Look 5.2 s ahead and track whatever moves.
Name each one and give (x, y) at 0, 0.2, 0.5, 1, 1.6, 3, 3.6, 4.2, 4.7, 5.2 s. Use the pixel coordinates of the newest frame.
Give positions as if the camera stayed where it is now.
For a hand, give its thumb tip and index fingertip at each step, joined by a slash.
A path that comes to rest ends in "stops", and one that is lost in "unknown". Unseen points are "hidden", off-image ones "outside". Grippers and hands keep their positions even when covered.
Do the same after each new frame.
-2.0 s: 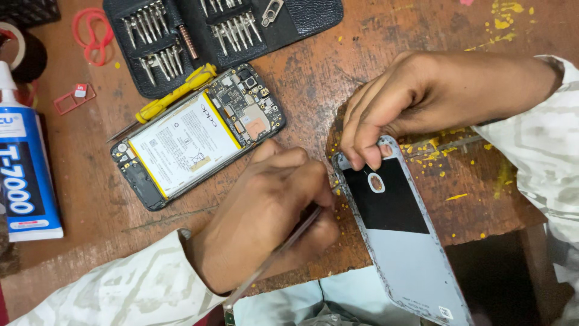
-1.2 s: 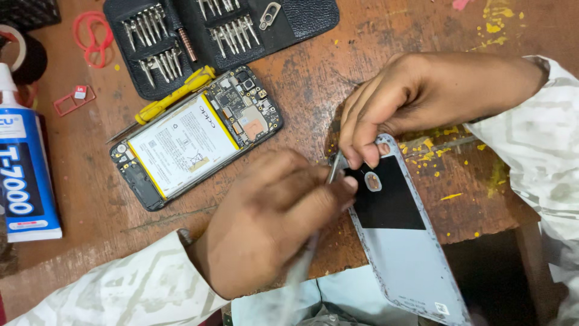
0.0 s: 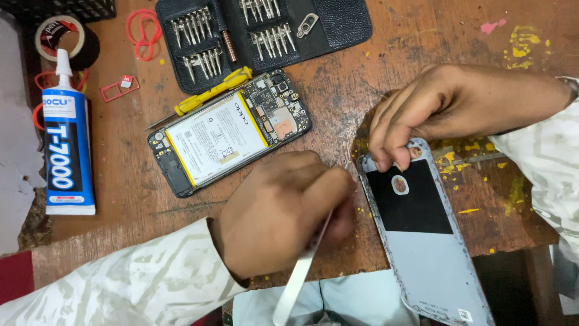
left hand: (342, 224)/(337, 207) (340, 223)/(340, 202) (351, 234)/(348, 218) (350, 240)/(350, 225) (354, 242)/(348, 225) (351, 242)/(348, 227) (350, 234)/(349, 218) (355, 244)/(351, 228) (350, 239)/(347, 223) (347, 236)/(345, 223)

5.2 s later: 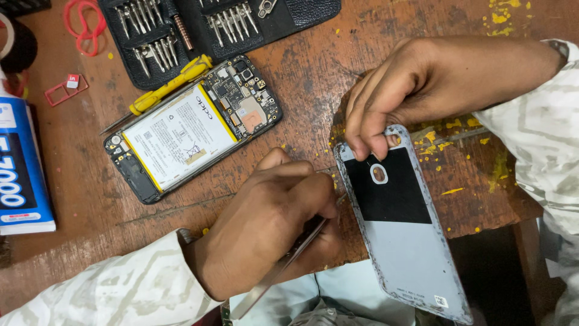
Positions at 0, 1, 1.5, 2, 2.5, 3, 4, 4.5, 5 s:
metal tweezers: (290, 256) (292, 261) (292, 259) (293, 258) (291, 256) (292, 253) (295, 253) (293, 257) (331, 264)
left hand: (325, 233)/(321, 221) (329, 244)/(325, 225) (332, 239)/(328, 225) (331, 239)/(327, 229) (329, 238)/(325, 226) (329, 236)/(326, 223) (327, 233)/(323, 218) (332, 235)/(334, 225) (339, 280)/(348, 250)

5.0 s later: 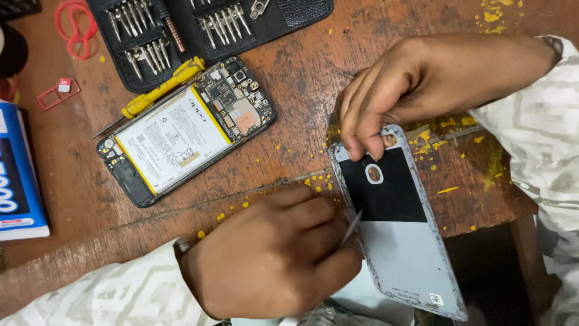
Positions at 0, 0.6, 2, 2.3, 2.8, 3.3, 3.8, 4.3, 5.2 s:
light blue phone back cover: (396, 225) (393, 225) (392, 219) (396, 203) (359, 201) (335, 211) (350, 213) (363, 197) (326, 187)
metal tweezers: (323, 268) (317, 263) (335, 278) (250, 229) (233, 215) (253, 227) (234, 206) (233, 205) (222, 216)
left hand: (331, 284)/(340, 253) (329, 260)/(338, 231) (332, 301)/(342, 274) (336, 187)/(307, 153) (308, 177)/(317, 162) (306, 182)/(308, 173) (284, 179)/(300, 154) (278, 159)/(298, 127) (249, 164)/(275, 133)
right hand: (380, 145)/(381, 159) (377, 145)/(379, 158) (388, 131)/(384, 146) (429, 86)/(430, 95) (461, 88)/(404, 86) (353, 179)/(373, 171) (371, 168)/(376, 172) (409, 145)/(391, 153) (408, 137)/(394, 136)

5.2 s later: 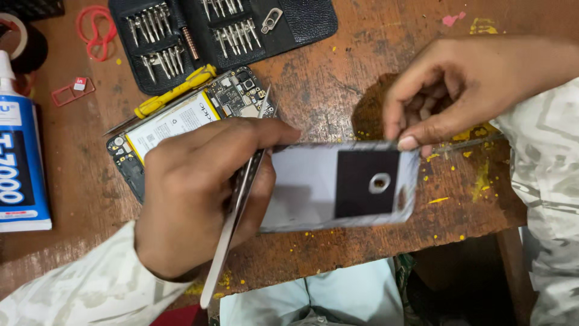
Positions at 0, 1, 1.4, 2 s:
light blue phone back cover: (333, 186) (305, 207) stops
metal tweezers: (239, 199) (313, 253) (318, 255) (303, 269)
left hand: (266, 155)/(294, 127) (334, 244)/(327, 226) (334, 263)/(337, 242) (331, 251)/(327, 226)
right hand: (412, 147)/(398, 145) (377, 204)/(328, 179) (376, 206)/(336, 180) (375, 207)/(343, 178)

